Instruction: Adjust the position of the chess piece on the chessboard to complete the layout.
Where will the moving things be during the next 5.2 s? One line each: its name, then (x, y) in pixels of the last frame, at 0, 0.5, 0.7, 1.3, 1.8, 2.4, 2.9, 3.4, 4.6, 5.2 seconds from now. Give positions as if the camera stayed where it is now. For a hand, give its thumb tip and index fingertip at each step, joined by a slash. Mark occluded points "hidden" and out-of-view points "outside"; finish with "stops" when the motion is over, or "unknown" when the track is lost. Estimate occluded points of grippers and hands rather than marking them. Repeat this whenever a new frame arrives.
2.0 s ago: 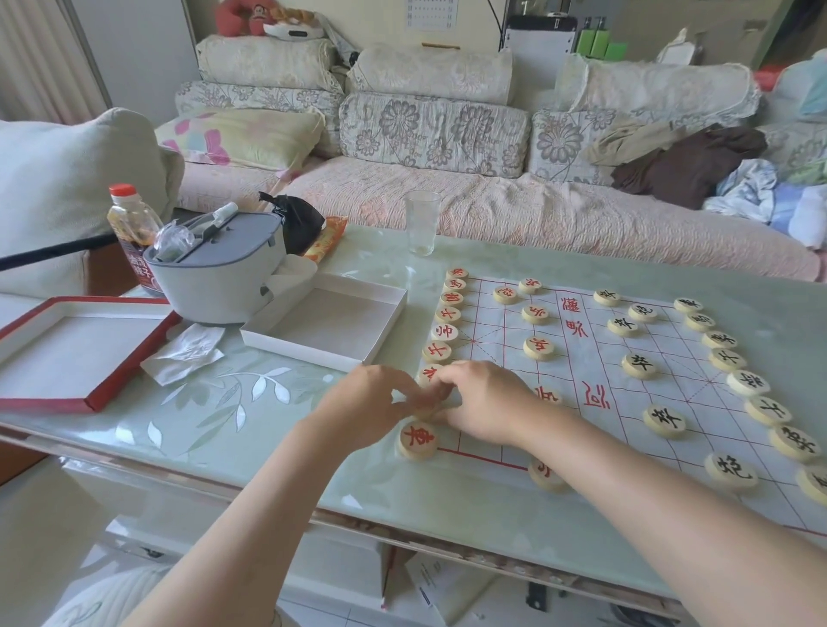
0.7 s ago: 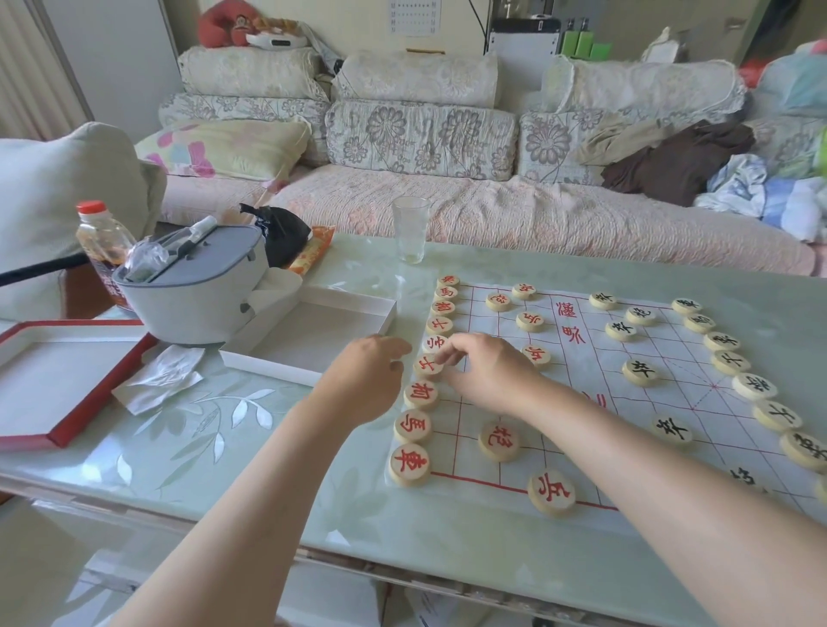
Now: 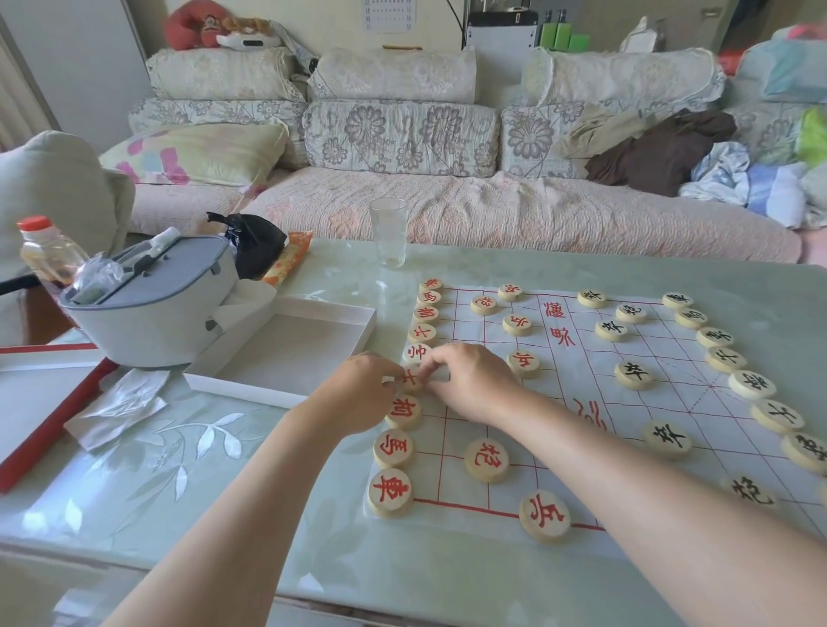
left hand: (389, 377)/(406, 369) (387, 350)/(401, 333) (392, 351)/(412, 336) (389, 351)/(408, 345) (394, 350)/(410, 337) (402, 339)/(415, 319) (402, 335)/(409, 317) (406, 319)/(417, 309) (398, 298)/(418, 291) (399, 303)/(422, 287)
right hand: (422, 381)/(419, 379) (440, 366)/(430, 353) (439, 354)/(426, 340) (430, 356)/(419, 343) (424, 359)/(418, 343) (414, 335)/(425, 324) (431, 331)/(428, 320) (424, 315)/(425, 306) (427, 301)/(431, 288) (427, 300)/(431, 288)

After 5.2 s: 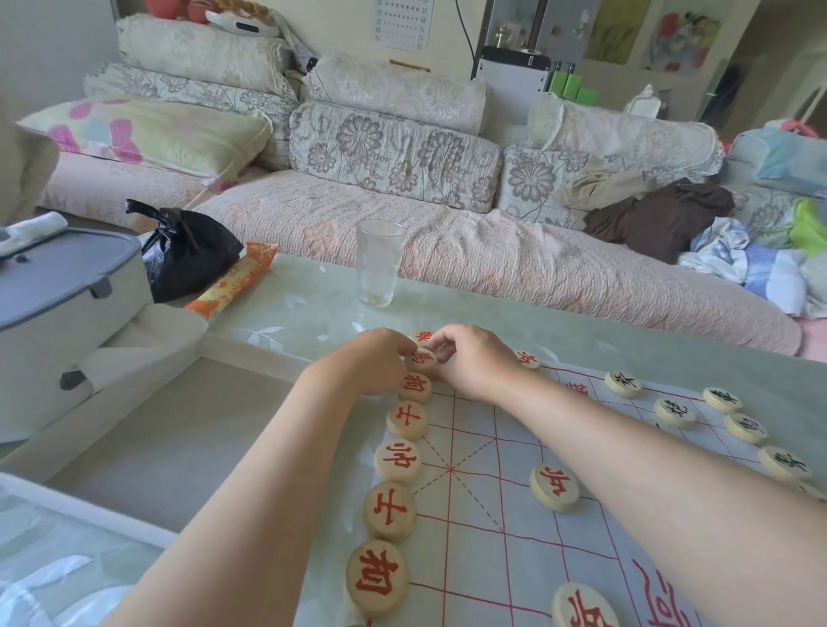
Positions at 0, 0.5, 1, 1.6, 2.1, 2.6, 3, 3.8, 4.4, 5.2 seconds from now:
left hand: (383, 365)/(415, 343) (372, 353)/(417, 344) (373, 357)/(421, 349) (375, 359)/(422, 354) (416, 350)/(444, 332) (459, 378)/(495, 362) (481, 375)/(500, 354) (506, 370)/(500, 362) (508, 373)/(502, 358) (524, 406)/(536, 407)
right hand: (419, 364)/(427, 346) (428, 360)/(429, 344) (429, 347)/(409, 327) (434, 348)/(411, 318) (488, 338)/(460, 323) (481, 376)/(475, 346) (525, 347)/(511, 316) (513, 372)/(519, 343) (519, 366)/(519, 326) (535, 424)/(535, 378)

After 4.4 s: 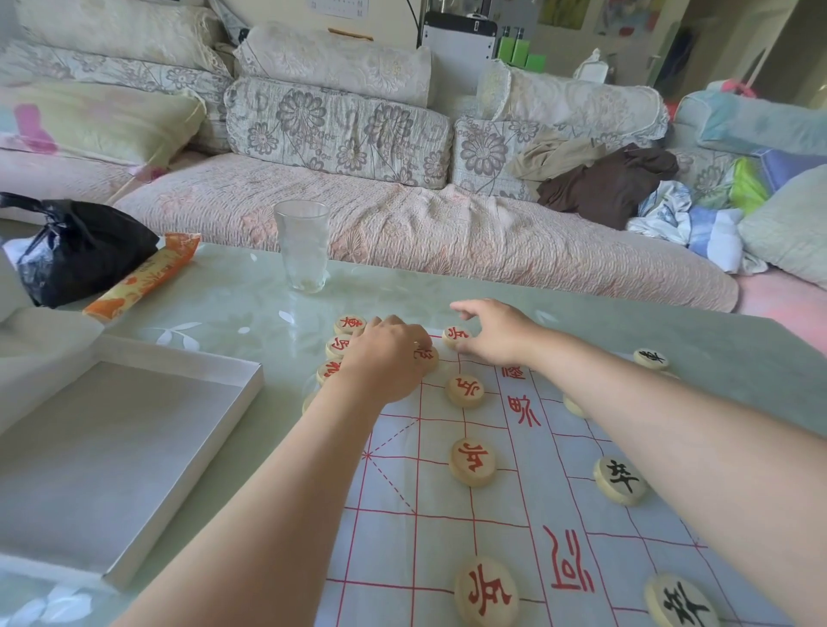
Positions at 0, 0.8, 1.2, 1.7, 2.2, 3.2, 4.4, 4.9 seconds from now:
left hand: (434, 352)/(431, 337) (448, 384)/(462, 384) (443, 390)/(456, 370) (455, 400)/(461, 373) (443, 401)/(455, 380) (456, 478)/(465, 441) (611, 505)/(619, 464) (605, 495)/(610, 449)
right hand: (451, 343)/(452, 302) (457, 401)/(462, 354) (457, 393)/(456, 348) (458, 396)/(459, 363) (480, 400)/(476, 373) (462, 469)/(467, 396) (697, 497)/(658, 443) (652, 495)/(611, 428)

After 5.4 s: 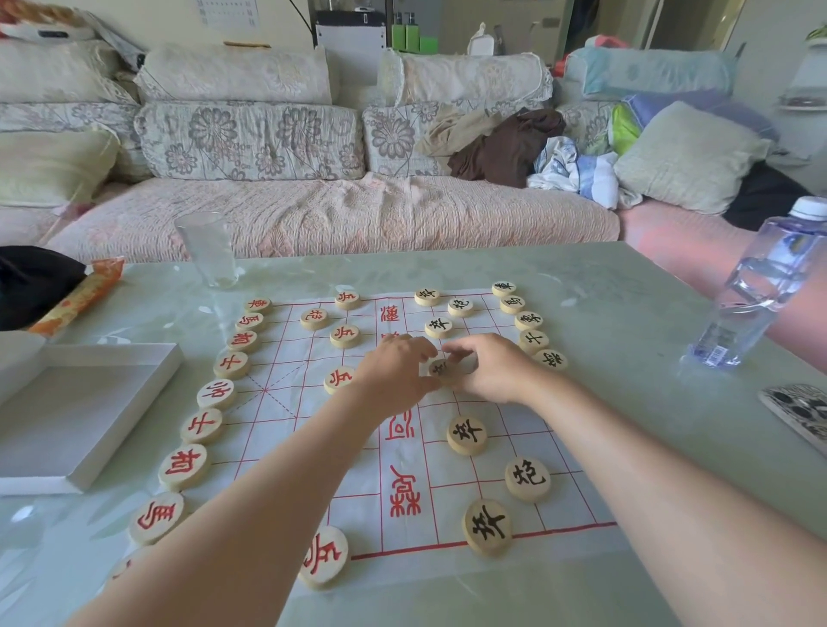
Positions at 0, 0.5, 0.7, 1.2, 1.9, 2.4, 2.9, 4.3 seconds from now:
left hand: (441, 377)/(436, 351) (438, 382)/(442, 355) (435, 375)/(441, 350) (451, 445)/(458, 404) (451, 465)/(459, 438) (494, 566)/(484, 501) (509, 561)/(493, 502) (445, 439)/(448, 426)
right hand: (447, 380)/(440, 342) (442, 385)/(436, 363) (449, 374)/(446, 351) (472, 446)/(459, 409) (491, 454)/(463, 447) (498, 576)/(481, 514) (521, 499)/(518, 452) (510, 418)/(493, 379)

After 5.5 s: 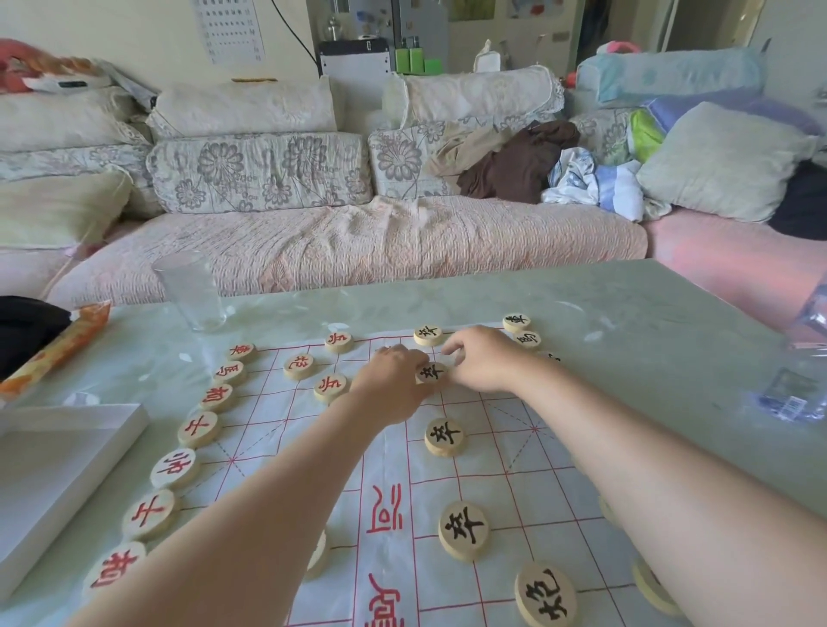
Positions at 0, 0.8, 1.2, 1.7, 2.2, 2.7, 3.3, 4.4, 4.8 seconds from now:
left hand: (439, 379)/(423, 364) (419, 337)/(416, 315) (440, 335)/(422, 320) (436, 335)/(423, 318) (439, 333)/(424, 316) (444, 317)/(436, 295) (500, 323)/(508, 312) (512, 344)/(518, 332) (517, 344)/(525, 337)
right hand: (437, 375)/(439, 354) (455, 351)/(454, 331) (451, 350)/(451, 329) (453, 352)/(453, 329) (452, 349)/(452, 329) (491, 309)/(489, 291) (528, 323)/(519, 302) (545, 340)/(530, 326) (548, 339)/(530, 324)

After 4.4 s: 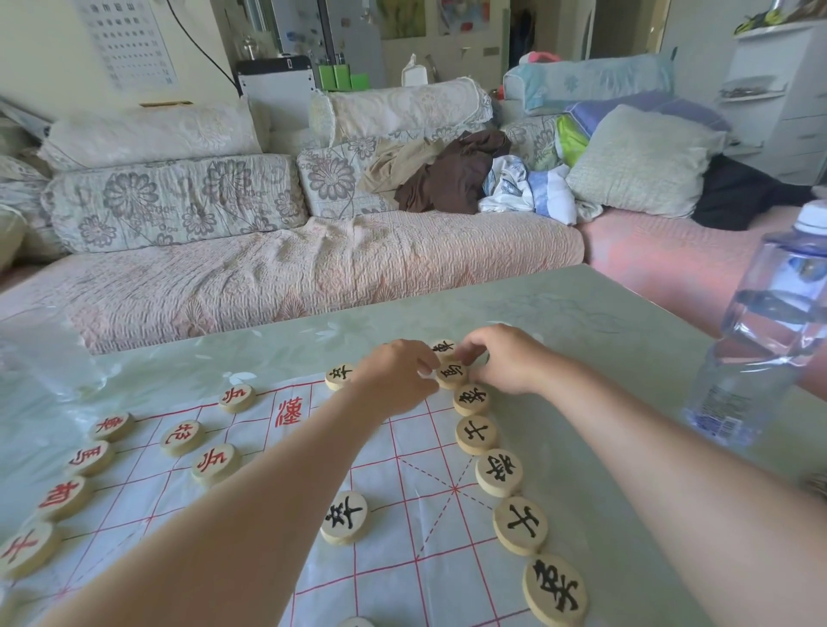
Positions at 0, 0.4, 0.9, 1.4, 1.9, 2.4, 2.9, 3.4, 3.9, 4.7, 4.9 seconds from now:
round chess piece, black advisor 士: (476, 433) (476, 433) (476, 433) (476, 433) (483, 429) (482, 425) (487, 412) (476, 389) (479, 386) (484, 425) (481, 425)
left hand: (434, 382)/(439, 366) (439, 381)/(448, 372) (459, 401)/(459, 388) (446, 412)/(453, 402) (471, 442)/(471, 422) (456, 432)/(463, 418) (480, 405)/(484, 390) (471, 369)/(467, 370) (470, 388)/(461, 368) (463, 438)/(472, 419) (468, 440)/(471, 420)
right hand: (470, 372)/(453, 357) (473, 370)/(453, 355) (482, 404)/(473, 380) (498, 409)/(488, 390) (503, 441)/(492, 418) (500, 441)/(485, 411) (494, 441)/(483, 397) (495, 412)/(477, 366) (474, 410)/(466, 364) (486, 434)/(478, 413) (485, 433)/(471, 415)

